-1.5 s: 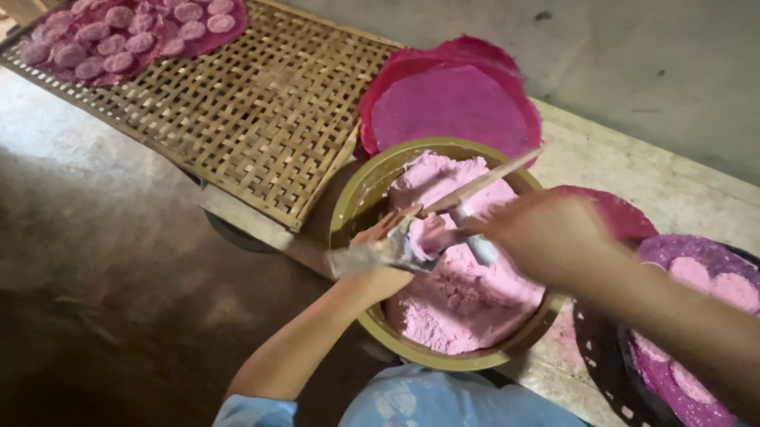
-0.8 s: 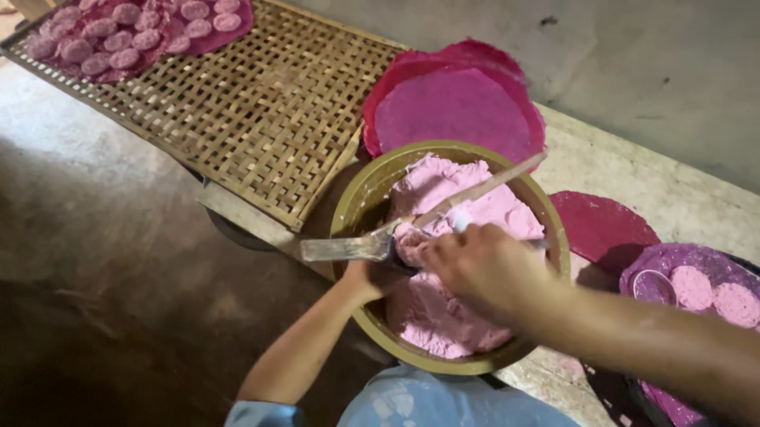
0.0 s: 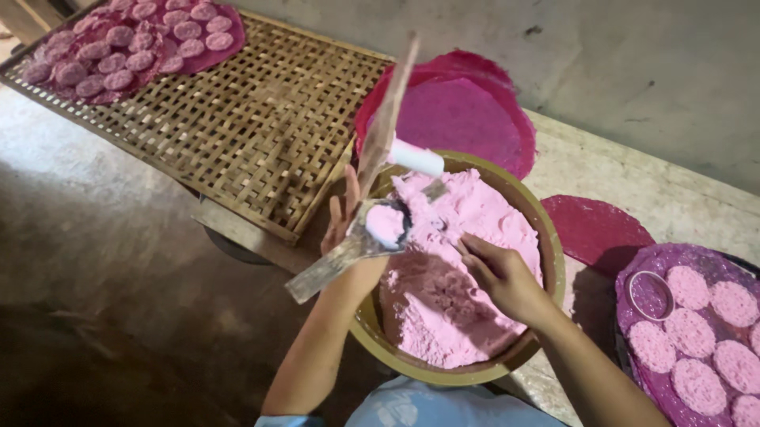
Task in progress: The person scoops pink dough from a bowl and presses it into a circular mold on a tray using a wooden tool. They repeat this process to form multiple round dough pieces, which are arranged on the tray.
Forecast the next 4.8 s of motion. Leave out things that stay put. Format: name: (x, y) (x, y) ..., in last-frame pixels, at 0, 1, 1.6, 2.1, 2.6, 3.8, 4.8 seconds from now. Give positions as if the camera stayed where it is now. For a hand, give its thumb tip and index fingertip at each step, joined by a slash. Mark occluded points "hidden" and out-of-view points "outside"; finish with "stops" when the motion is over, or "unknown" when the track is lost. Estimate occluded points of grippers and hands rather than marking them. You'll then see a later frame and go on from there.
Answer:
wooden dough press: (380, 213) (646, 375) outside (754, 355) (690, 307) (712, 308) outside
metal dough spoon: (456, 243) (353, 321) stops
thin ring mold: (651, 295) (651, 295) (651, 295) (651, 295) (651, 295) (651, 295) (669, 313)
left hand: (387, 219)/(365, 181) (668, 416)/(665, 388) outside (718, 253)/outside (624, 217)/(649, 218) (657, 217)/(681, 223) (641, 333)/(676, 277)
right hand: (465, 268)/(457, 247) outside outside outside outside/(742, 362) outside outside

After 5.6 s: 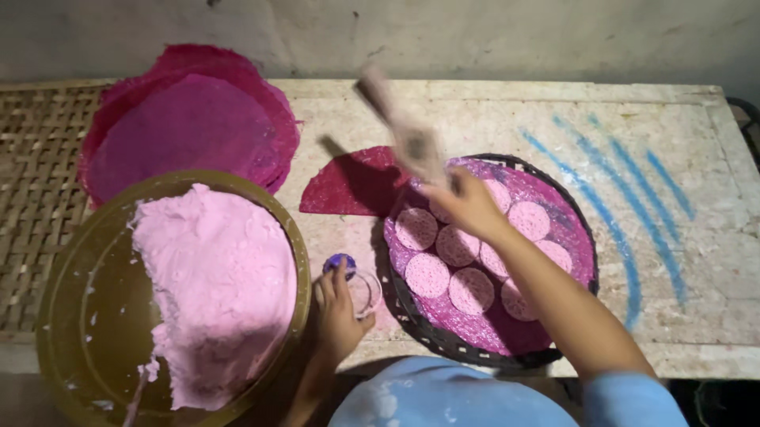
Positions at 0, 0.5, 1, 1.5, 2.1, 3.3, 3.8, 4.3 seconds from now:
wooden dough press: (416, 148) (333, 154) (347, 167) stops
thin ring mold: (360, 293) (369, 300) (374, 321) stops
purple mesh mat with dough rounds: (487, 255) (487, 255) (495, 257) (486, 258) (504, 255) (692, 154) (682, 160) (682, 160)
black round basket tray with pink liners: (487, 261) (487, 261) (487, 261) (487, 261) (487, 261) (487, 261) (505, 253) (525, 258)
left hand: (374, 314)/(342, 256) (386, 302)/(377, 268) (399, 268)/(391, 239) (400, 260)/(389, 254) (425, 252)/(417, 253) (557, 172)/(546, 153) (399, 323)/(424, 296) (415, 290)/(446, 272)
right hand: (425, 190)/(437, 175) (338, 196)/(358, 171) (584, 224)/(591, 215) (576, 235)/(583, 231) (604, 211)/(605, 199) (703, 185)/(697, 176) (598, 267)/(583, 245) (609, 281)/(597, 256)

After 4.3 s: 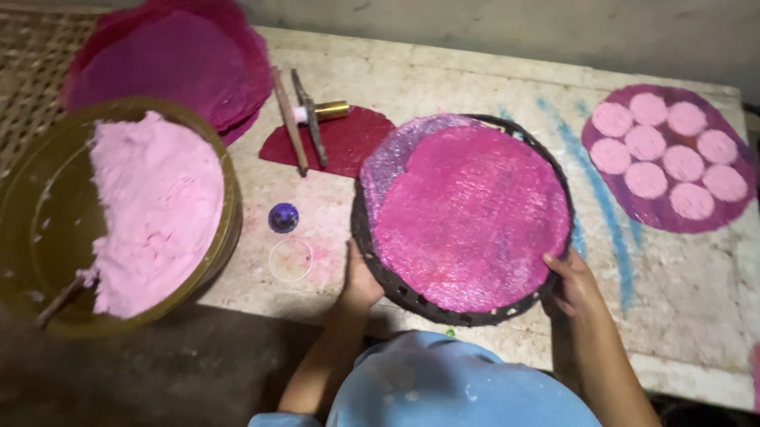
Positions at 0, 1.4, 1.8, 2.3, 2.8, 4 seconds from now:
wooden dough press: (300, 115) (307, 103) (454, 130) (408, 197) (392, 200) (401, 181)
thin ring mold: (290, 260) (298, 257) (394, 213) (374, 213) stops
black round basket tray with pink liners: (463, 219) (445, 204) stops
left hand: (351, 234)/(387, 223) (284, 256)/(280, 256) (385, 202)/(380, 195) (300, 145)/(330, 155) (306, 165)/(326, 176) (320, 140)/(336, 151)
right hand: (544, 255)/(543, 231) (310, 139)/(320, 123) (487, 170)/(460, 186) (455, 197)/(474, 242) (422, 198)/(448, 231) (435, 181)/(453, 204)

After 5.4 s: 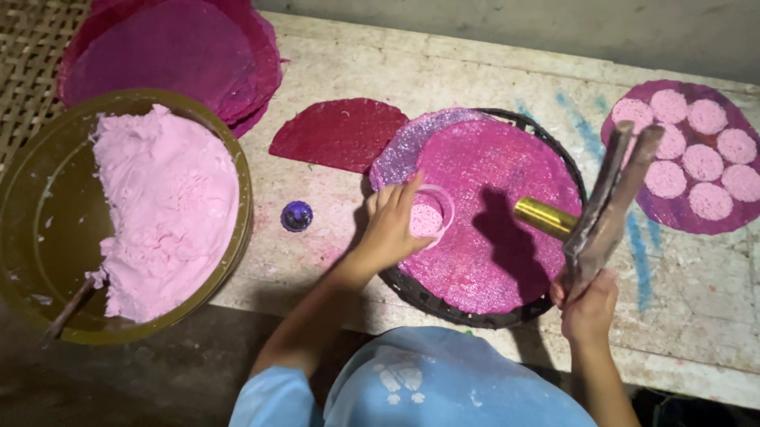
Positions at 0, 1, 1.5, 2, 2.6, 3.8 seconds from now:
wooden dough press: (594, 219) (354, 410) (1, 302) outside outside (115, 243)
metal dough spoon: (71, 307) (71, 307) (68, 271) (65, 246) (67, 259) (158, 200)
thin ring mold: (429, 211) (406, 169) stops
left hand: (435, 241)/(418, 168) (319, 414)/(344, 388) (54, 336)/(93, 329) outside outside/(1, 269) (124, 250)/(115, 227)
right hand: (616, 270)/(564, 273) (440, 422)/(472, 374) (43, 181)/outside (84, 273)/(98, 282) (102, 250)/(71, 243) (119, 244)/(91, 229)

